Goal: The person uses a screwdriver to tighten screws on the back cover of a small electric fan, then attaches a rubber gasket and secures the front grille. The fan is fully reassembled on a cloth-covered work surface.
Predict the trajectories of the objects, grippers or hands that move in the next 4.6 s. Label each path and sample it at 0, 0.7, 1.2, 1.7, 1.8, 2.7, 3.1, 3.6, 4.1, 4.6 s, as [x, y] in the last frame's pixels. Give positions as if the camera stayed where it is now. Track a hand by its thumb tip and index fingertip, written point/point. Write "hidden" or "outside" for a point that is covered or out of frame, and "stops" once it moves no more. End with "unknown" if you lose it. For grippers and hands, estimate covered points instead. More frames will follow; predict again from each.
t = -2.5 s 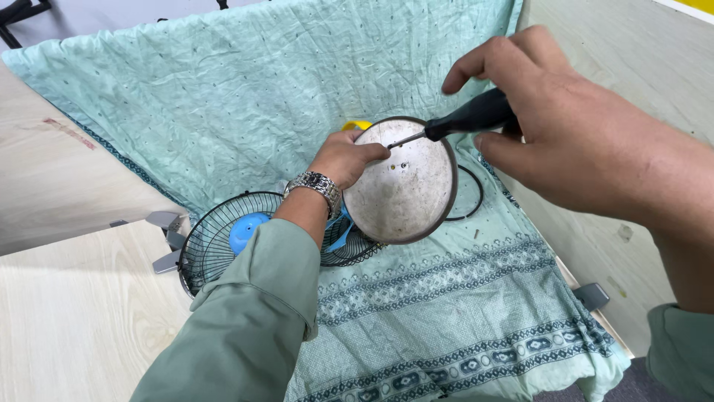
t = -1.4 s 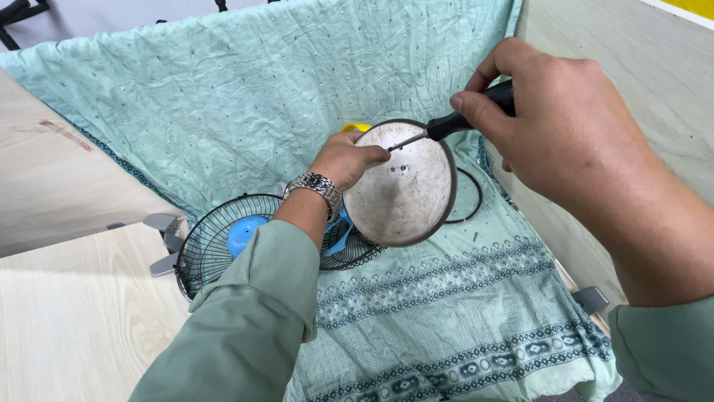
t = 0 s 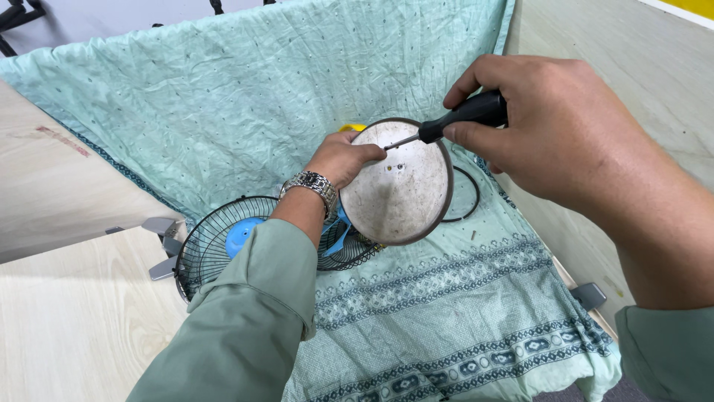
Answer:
black-handled screwdriver: [448, 123] [519, 237] [460, 274] stops
small metal screw: [473, 234] [473, 234] [473, 234] [473, 234] [469, 233] [444, 181] [423, 134] [380, 156] stops
left hand: [382, 153]/[377, 147] [384, 153]/[378, 146] [381, 151]/[376, 148] [373, 152]/[366, 148] [373, 153]/[365, 149] [367, 150]/[357, 158] [370, 144]/[357, 151] [367, 141]/[355, 152] stops
right hand: [460, 133]/[466, 106] [549, 234]/[536, 233] [481, 241]/[475, 231] [476, 234]/[477, 231] [476, 236]/[475, 232] [441, 129]/[438, 131] [440, 142]/[444, 138] [393, 172]/[394, 166] stops

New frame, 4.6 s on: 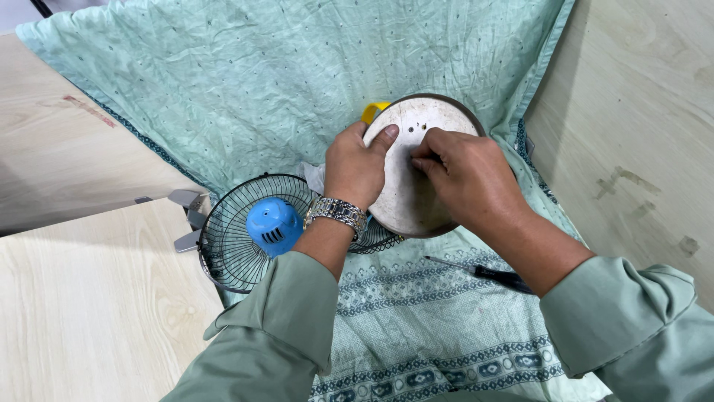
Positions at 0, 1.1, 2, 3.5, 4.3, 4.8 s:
black-handled screwdriver: [486, 272] [486, 272] [486, 272] [486, 272] [489, 271] [572, 173]
round metal fan base with yellow stand: [423, 165] [419, 158] [415, 155] [420, 151] [419, 144] [419, 145]
small metal screw: [412, 160] hidden hidden hidden [411, 133] [410, 132]
left hand: [395, 128]/[379, 143] [389, 122]/[374, 143] [385, 121]/[374, 133] [396, 137]/[379, 127] [386, 128]/[362, 104] [408, 140]/[402, 118]
right hand: [420, 161]/[425, 154] [417, 141]/[438, 148] [410, 140]/[428, 142] [414, 136]/[430, 145] [518, 294]/[505, 262] [618, 183]/[598, 157]

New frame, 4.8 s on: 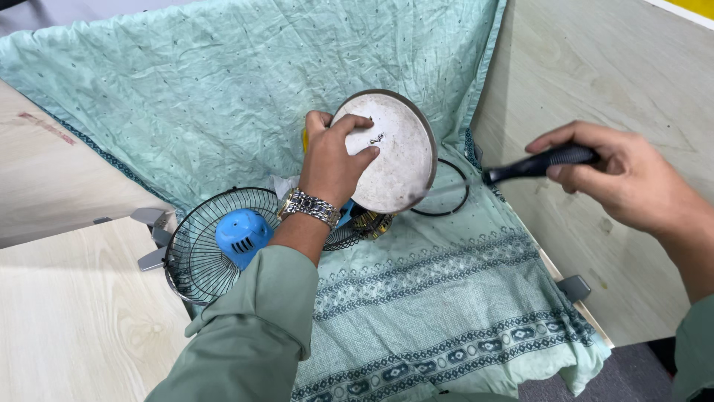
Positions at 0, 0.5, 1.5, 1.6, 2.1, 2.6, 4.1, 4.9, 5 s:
black-handled screwdriver: [511, 171] [473, 140] [455, 127] [456, 131] [462, 137] [456, 135] [445, 113] stops
left hand: [373, 148]/[366, 128] [375, 151]/[382, 142] [382, 152]/[378, 143] [381, 152]/[376, 142] [382, 151]/[366, 137] stops
right hand: [549, 178]/[532, 157] [519, 155]/[511, 125] [479, 125]/[482, 103] [483, 125]/[495, 117] [500, 118]/[507, 124] [496, 125]/[504, 122] [475, 106]/[472, 61] [465, 104]/[477, 81] [468, 116]/[469, 79]

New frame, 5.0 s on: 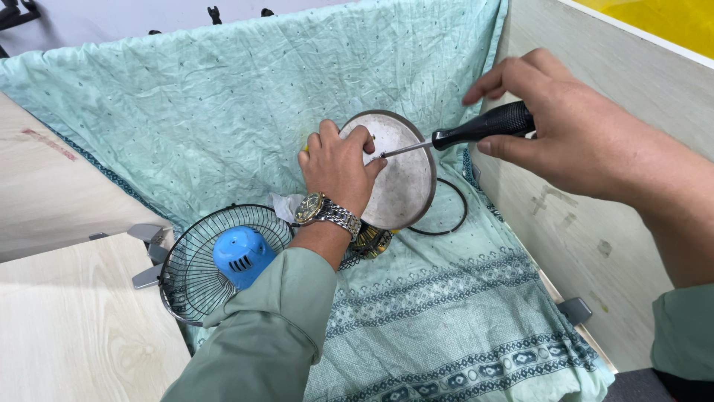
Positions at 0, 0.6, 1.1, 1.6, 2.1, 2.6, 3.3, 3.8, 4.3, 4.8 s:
black-handled screwdriver: [455, 135] [457, 132] [452, 137] [458, 136] [454, 137] [450, 128] [455, 135] [458, 134] [452, 140] [449, 151]
small metal screw: [382, 156] [379, 157] [380, 157] [377, 158] [374, 159] [373, 159] hidden hidden [366, 165] [366, 166]
left hand: [382, 165]/[367, 152] [382, 164]/[368, 151] [380, 163]/[367, 151] [375, 163]/[372, 156] [385, 177]/[373, 154] [382, 171]/[373, 154] [380, 163]/[375, 156] [384, 164]/[372, 155] [356, 149]/[329, 131] [354, 145]/[335, 138]
right hand: [472, 137]/[472, 102] [493, 117]/[490, 115] [481, 116]/[495, 128] [497, 115]/[494, 106] [474, 125]/[483, 101] [474, 125]/[471, 90] [481, 114]/[490, 103] [480, 138]/[474, 96] [484, 150]/[480, 114] [464, 149]/[471, 140]

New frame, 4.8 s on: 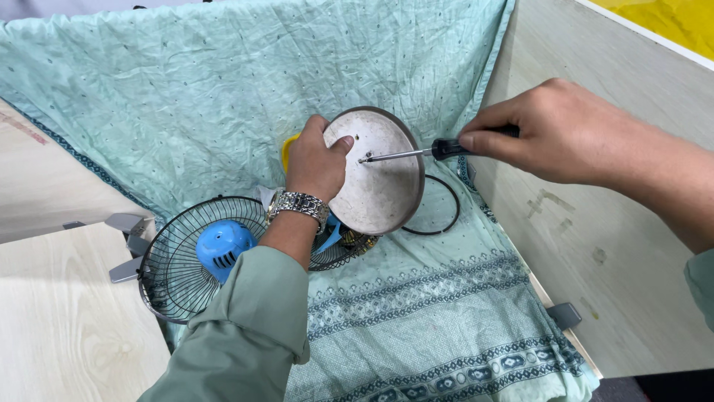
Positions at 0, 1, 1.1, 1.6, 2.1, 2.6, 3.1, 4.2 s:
black-handled screwdriver: [448, 147] [448, 146] [449, 147] [447, 135] [443, 129] [449, 137] [446, 139] [441, 142]
right hand: [465, 146]/[471, 137] [467, 125]/[476, 125] [471, 150]/[485, 129] [476, 133]/[481, 102] [480, 122]/[485, 102] [476, 134]/[479, 116] [495, 127]/[495, 125] [486, 110]/[483, 131]

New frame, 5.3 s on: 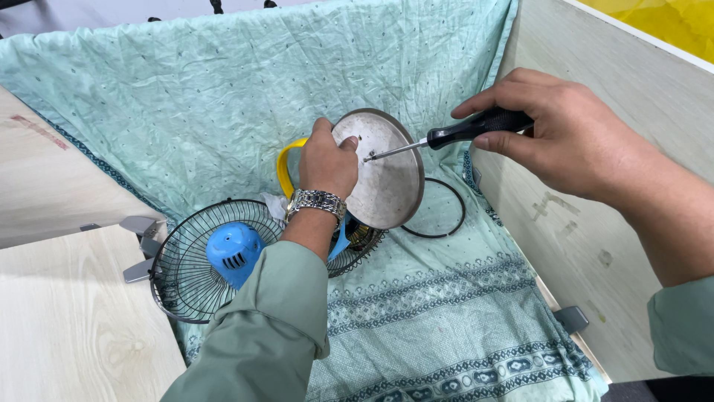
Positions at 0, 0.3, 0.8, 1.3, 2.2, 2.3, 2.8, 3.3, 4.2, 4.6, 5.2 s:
right hand: [469, 130]/[462, 101] [485, 128]/[477, 108] [488, 140]/[477, 99] [486, 146]/[487, 132] [484, 132]/[481, 125] [484, 134]/[475, 111] [487, 125]/[482, 125] [496, 118]/[484, 135] [485, 142]/[480, 132] [497, 139]/[490, 129] [489, 120]/[486, 126]

